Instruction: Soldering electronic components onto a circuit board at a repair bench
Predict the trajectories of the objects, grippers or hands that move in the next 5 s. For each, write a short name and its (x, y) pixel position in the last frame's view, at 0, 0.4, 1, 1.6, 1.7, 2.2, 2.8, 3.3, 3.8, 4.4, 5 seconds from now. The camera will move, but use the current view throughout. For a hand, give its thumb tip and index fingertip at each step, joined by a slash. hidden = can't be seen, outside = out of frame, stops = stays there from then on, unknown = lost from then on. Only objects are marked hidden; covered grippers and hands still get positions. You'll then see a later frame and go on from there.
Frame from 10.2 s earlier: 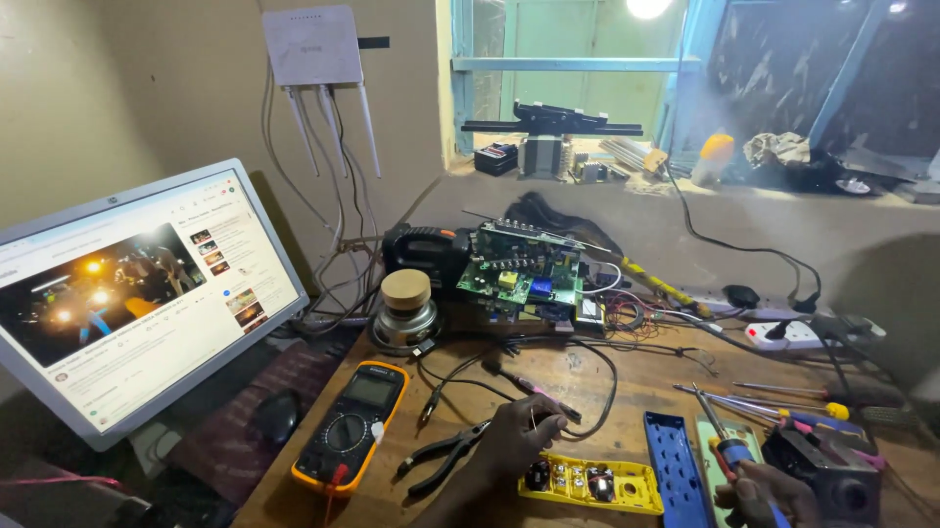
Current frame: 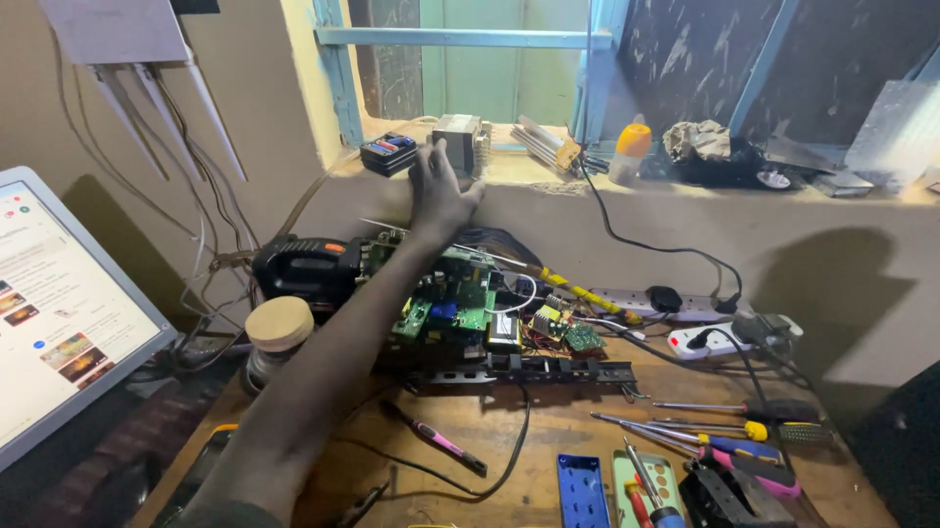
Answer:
blue-handled soldering iron: hidden hidden outside outside outside outside outside (647, 517) (646, 523) (676, 525) (680, 525)
long black metal rail: (521, 375) (521, 375) (521, 375) (521, 375) (521, 375) (521, 375) (521, 375) (521, 375) (521, 375) (595, 357) (606, 352)
black power cable: (419, 466) (419, 466) (419, 466) (419, 466) (419, 466) (419, 466) (419, 466) (419, 466) (385, 433) (371, 422) (371, 422)
left hand: (485, 182)/(442, 139) (517, 450)/(521, 437) outside outside outside outside (417, 502)/(425, 489) (363, 421)/(369, 399) (399, 424)/(397, 398) (563, 367)/(571, 365) (578, 343)/(600, 331)

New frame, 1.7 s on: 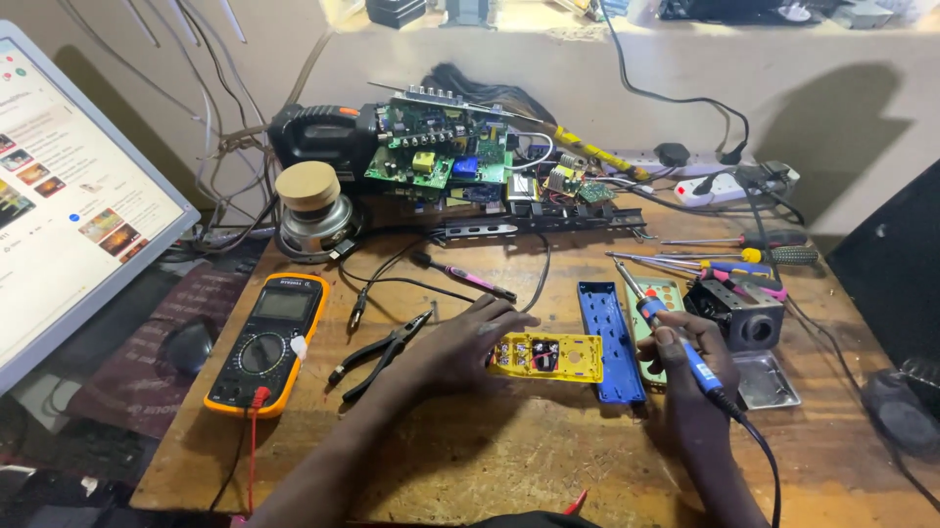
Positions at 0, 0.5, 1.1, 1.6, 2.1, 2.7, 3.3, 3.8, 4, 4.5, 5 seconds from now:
blue-handled soldering iron: (661, 321) (677, 322) (669, 315) (668, 285) (668, 288) (691, 291) (695, 290) (708, 295) (719, 291) (625, 293) (613, 308)
long black metal rail: (539, 223) (539, 223) (539, 223) (539, 223) (539, 223) (611, 196) (619, 198) (613, 198) stops
black power cable: (388, 265) (388, 265) (388, 265) (388, 265) (423, 269) (409, 264) stops
left hand: (517, 387)/(536, 322) (507, 394)/(525, 325) (466, 308)/(471, 299) (405, 257)/(406, 241) (436, 260)/(432, 240) (585, 199)/(592, 198) (594, 186)/(615, 175) (633, 236)/(636, 225) (605, 231)/(607, 234) (580, 359)/(583, 354) (561, 345)/(563, 339)
right hand: (662, 334)/(658, 320) (692, 331)/(683, 321) (682, 329)/(680, 316) (665, 301)/(667, 288) (657, 302)/(667, 289) (685, 308)/(689, 294) (690, 308)/(692, 295) (703, 310)/(708, 298) (718, 309)/(721, 299) (596, 340)/(614, 312) (594, 345)/(614, 330)

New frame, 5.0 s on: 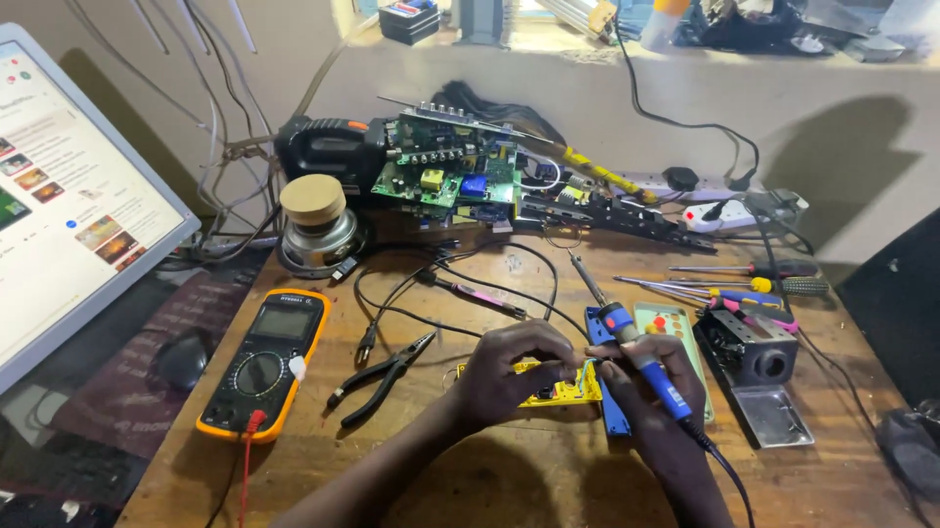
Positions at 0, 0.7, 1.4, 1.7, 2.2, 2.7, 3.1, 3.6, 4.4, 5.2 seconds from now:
blue-handled soldering iron: (627, 331) (643, 322) (596, 343) (585, 356) (556, 363) (551, 352) (548, 350) (620, 302) (599, 318) (587, 329)
yellow casing with electronics: (540, 390) (540, 390) (510, 394) (502, 370) (490, 344) (494, 352) (471, 355) (514, 356) (540, 349) (530, 368)
short green wire: (587, 359) (597, 353) (549, 352) (534, 355) (507, 361) (482, 366) (462, 371) hidden hidden hidden
left hand: (574, 369)/(577, 362) (557, 365)/(567, 332) (482, 406)/(519, 364) (477, 367)/(511, 334) (523, 371)/(524, 385) (495, 375)/(480, 358) (483, 380)/(489, 383) (502, 359)/(514, 365) (497, 293)/(502, 301) (503, 353)/(510, 358)
right hand: (607, 369)/(628, 355) (616, 356)/(641, 341) (570, 385)/(586, 360) (552, 399)/(574, 373) (520, 406)/(548, 377) (535, 412)/(543, 367) (524, 403)/(544, 371) (586, 348)/(611, 313) (585, 383)/(591, 333) (576, 396)/(578, 347)

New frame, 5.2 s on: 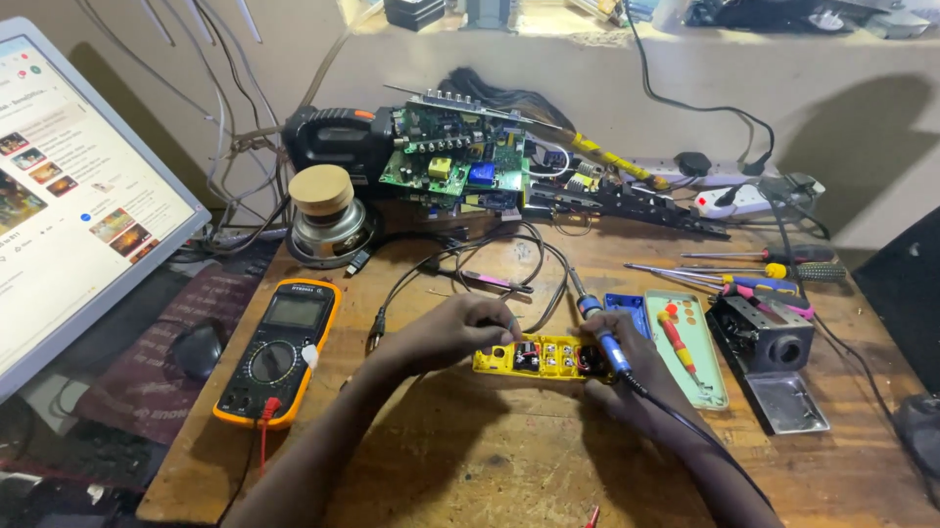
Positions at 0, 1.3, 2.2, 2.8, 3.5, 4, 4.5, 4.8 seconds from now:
blue-handled soldering iron: (595, 317) (590, 314) (593, 312) (592, 312) (595, 310) (614, 294) (595, 297) (583, 299)
yellow casing with electronics: (538, 356) (542, 349) (561, 349) (565, 348) (556, 345) (547, 343) (540, 344) (534, 349)
left hand: (511, 341)/(518, 346) (516, 358)/(506, 347) (558, 358)/(553, 351) (566, 359)/(552, 353) (555, 348)/(569, 325) (523, 340)/(511, 340) (533, 335)/(546, 327) (546, 339)/(541, 330)
right hand: (585, 384)/(587, 335) (581, 372)/(574, 319) (585, 370)/(580, 318) (585, 371)/(580, 319) (588, 370)/(583, 317) (583, 350)/(604, 314) (558, 340)/(592, 319) (553, 334)/(585, 316)

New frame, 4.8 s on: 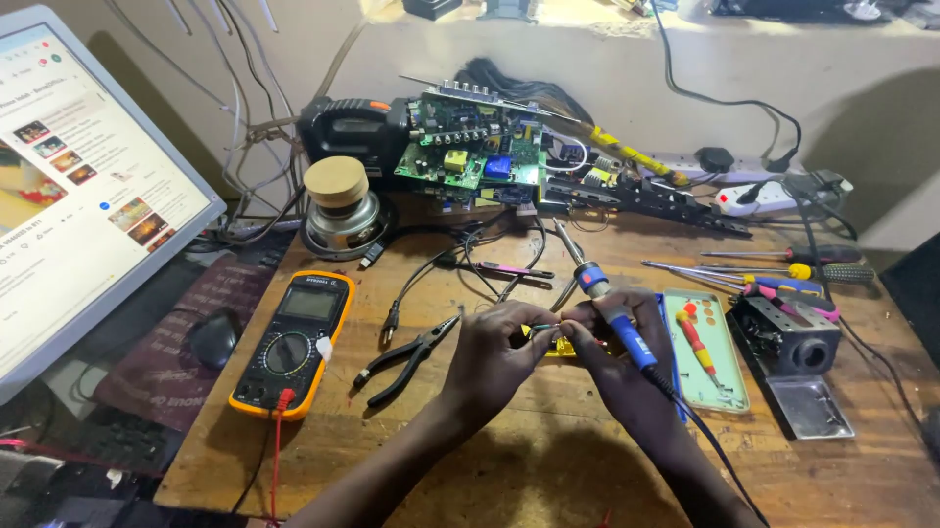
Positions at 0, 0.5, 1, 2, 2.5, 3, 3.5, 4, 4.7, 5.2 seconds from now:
blue-handled soldering iron: (601, 292) (584, 301) (613, 385) (607, 394) (595, 398) (598, 395) (590, 398) (601, 396) (609, 394) (618, 381)
yellow casing with electronics: (549, 342) (545, 332) (565, 331) stops
short green wire: (545, 327) (531, 330) (521, 333) (523, 338) (534, 346) stops
left hand: (561, 332)/(557, 323) (526, 334)/(515, 331) (521, 337)/(514, 335) (528, 340)/(518, 336) stops
right hand: (569, 327)/(602, 309) (561, 331)/(579, 314) (623, 397)/(608, 375) (611, 410)/(608, 397) (596, 418)/(594, 415) (600, 416)/(598, 407) (590, 422)/(591, 414) (604, 416)/(601, 406) (611, 413)/(609, 401) (625, 398)/(620, 385)

